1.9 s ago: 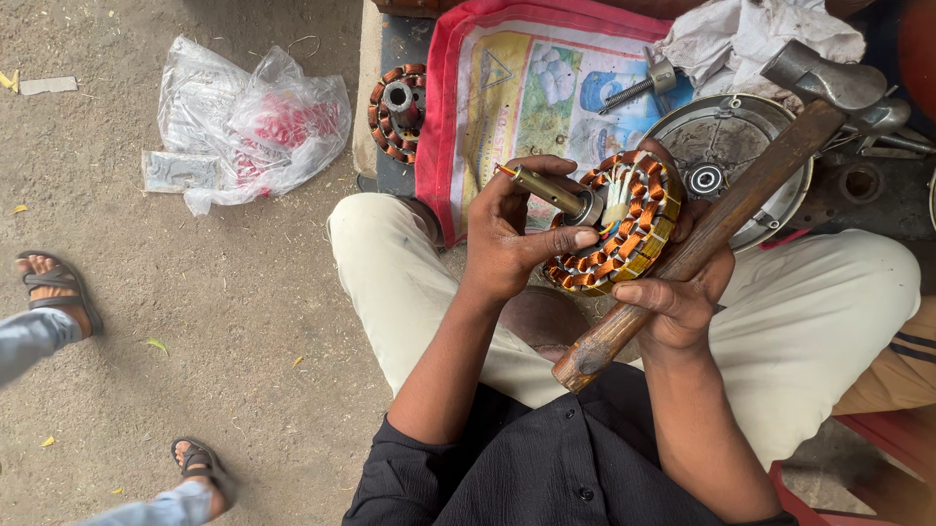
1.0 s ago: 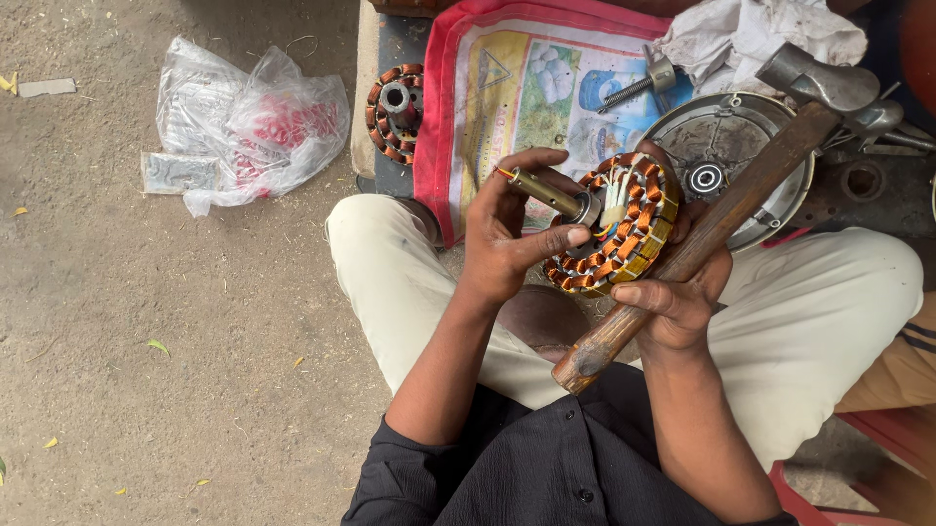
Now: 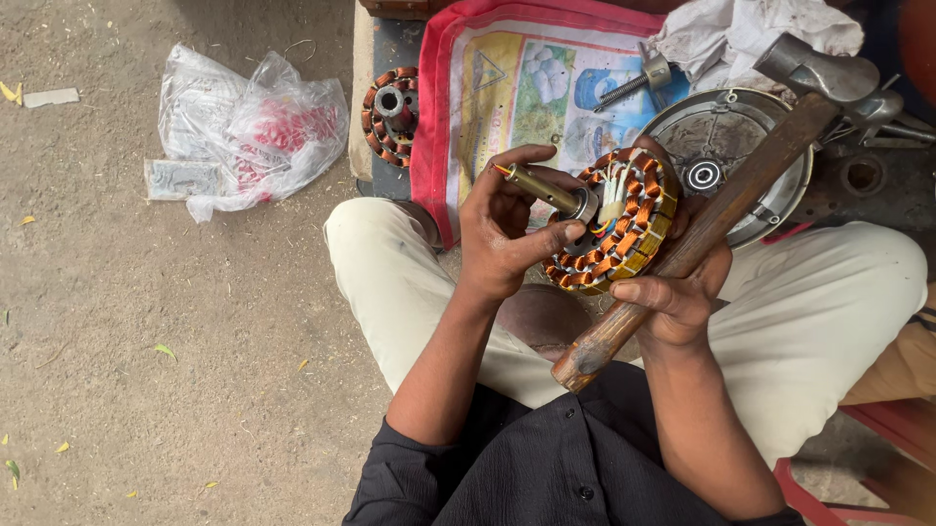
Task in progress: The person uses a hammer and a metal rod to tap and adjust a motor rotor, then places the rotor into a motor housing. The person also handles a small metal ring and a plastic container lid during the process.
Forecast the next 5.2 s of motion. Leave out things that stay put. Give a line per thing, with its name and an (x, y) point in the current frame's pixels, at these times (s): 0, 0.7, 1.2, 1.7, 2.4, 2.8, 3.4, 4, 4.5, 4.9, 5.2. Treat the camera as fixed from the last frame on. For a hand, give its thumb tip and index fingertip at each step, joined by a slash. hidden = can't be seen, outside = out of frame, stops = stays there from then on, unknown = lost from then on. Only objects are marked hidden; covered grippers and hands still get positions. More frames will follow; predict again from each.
wooden-handled ball-peen hammer: (740, 196) (738, 202) (736, 203) (733, 205) (745, 185) outside (891, 136) (881, 129) (883, 156) stops
copper-wound motor rotor with long shaft: (605, 218) (610, 220) (609, 220) (610, 219) (537, 196) (521, 170) (526, 158) (533, 157) stops
left hand: (577, 233)/(548, 149) (589, 237)/(563, 158) (588, 237)/(559, 158) (589, 232)/(562, 158) (524, 199)/(529, 178) (517, 171)/(521, 148) (530, 164)/(519, 138) (535, 155)/(534, 132) (550, 150)/(551, 134) (562, 162)/(551, 135) (549, 159)/(546, 137)
right hand: (630, 283)/(659, 213) (631, 284)/(654, 193) (632, 283)/(654, 190) (634, 281)/(656, 195) (635, 265)/(660, 211) (819, 236)/(885, 226) (884, 122)/(903, 116) (876, 121)/(867, 90) (856, 125)/(856, 95) (836, 147)/(842, 125) (834, 156)/(848, 139)

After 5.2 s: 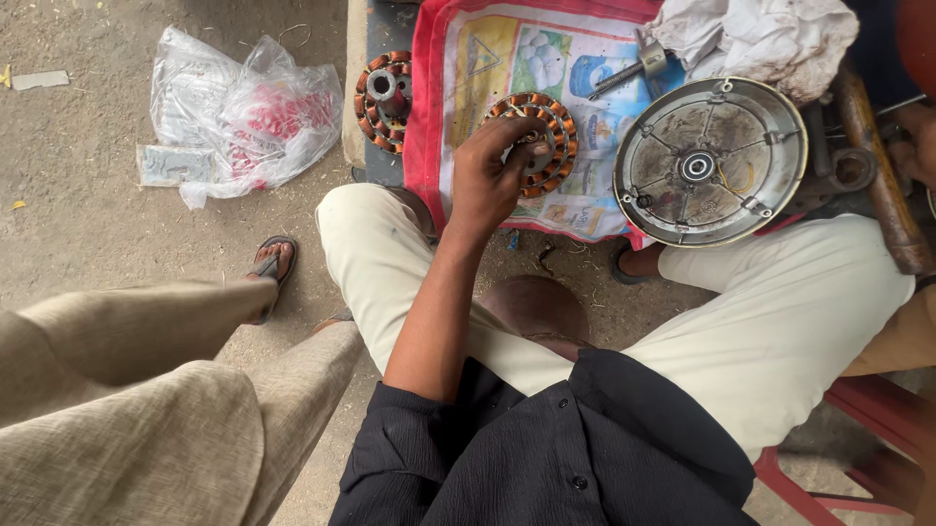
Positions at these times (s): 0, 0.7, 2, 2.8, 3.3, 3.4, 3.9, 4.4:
metal bearing puller with T-handle: hidden outside (470, 149) (492, 130) (499, 126) (500, 127) (510, 128) (490, 124)
left hand: (543, 147)/(540, 125) (529, 159)/(527, 120) (514, 159)/(471, 123) (533, 143)/(498, 103) (542, 142)/(509, 103) (543, 146)/(512, 105) (550, 147)/(517, 106) (537, 139)/(503, 101)
right hand: (826, 149)/(840, 132) (935, 188)/outside (550, 172)/(550, 150) (522, 191)/(529, 135) (536, 168)/(538, 146) (537, 167)/(539, 145) (537, 169)/(529, 119) (534, 169)/(536, 150)

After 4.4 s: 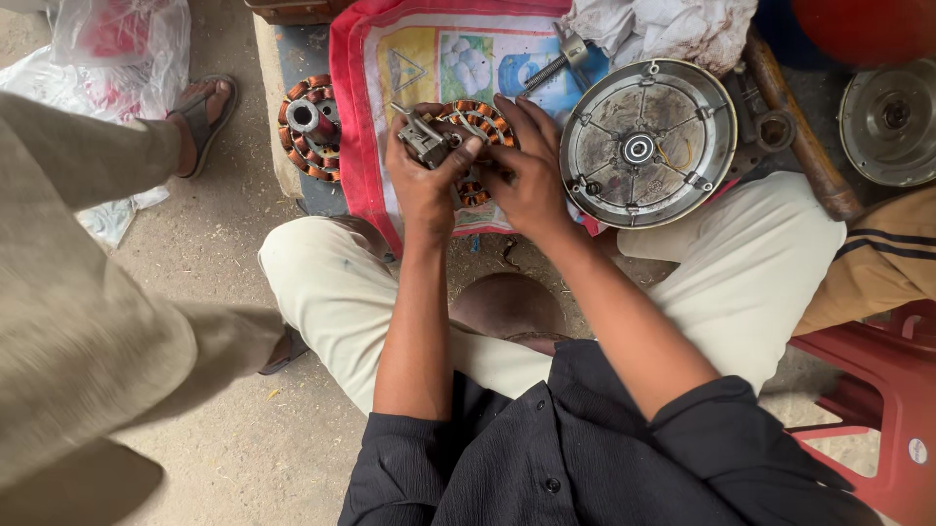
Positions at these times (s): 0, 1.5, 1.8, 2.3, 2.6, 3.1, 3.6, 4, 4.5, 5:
metal bearing puller with T-handle: (426, 139) (441, 138) (441, 135) (445, 136) (446, 137) (439, 140) (444, 140) (449, 137) (475, 155) (561, 247)
left hand: (478, 144)/(438, 109) (500, 152)/(454, 107) (472, 142)/(445, 105) (480, 143)/(450, 109) (490, 155)/(450, 110) (484, 165)/(447, 107) (492, 164)/(451, 107) (497, 159)/(457, 106) (510, 168)/(462, 106) (561, 280)/(555, 214)
right hand: (482, 172)/(481, 152) (498, 167)/(478, 129) (504, 172)/(498, 145) (501, 168)/(495, 154) (491, 183)/(490, 150) (486, 188)/(483, 144) (491, 179)/(483, 141) (498, 174)/(494, 144) (495, 191)/(506, 125) (602, 265)/(584, 271)

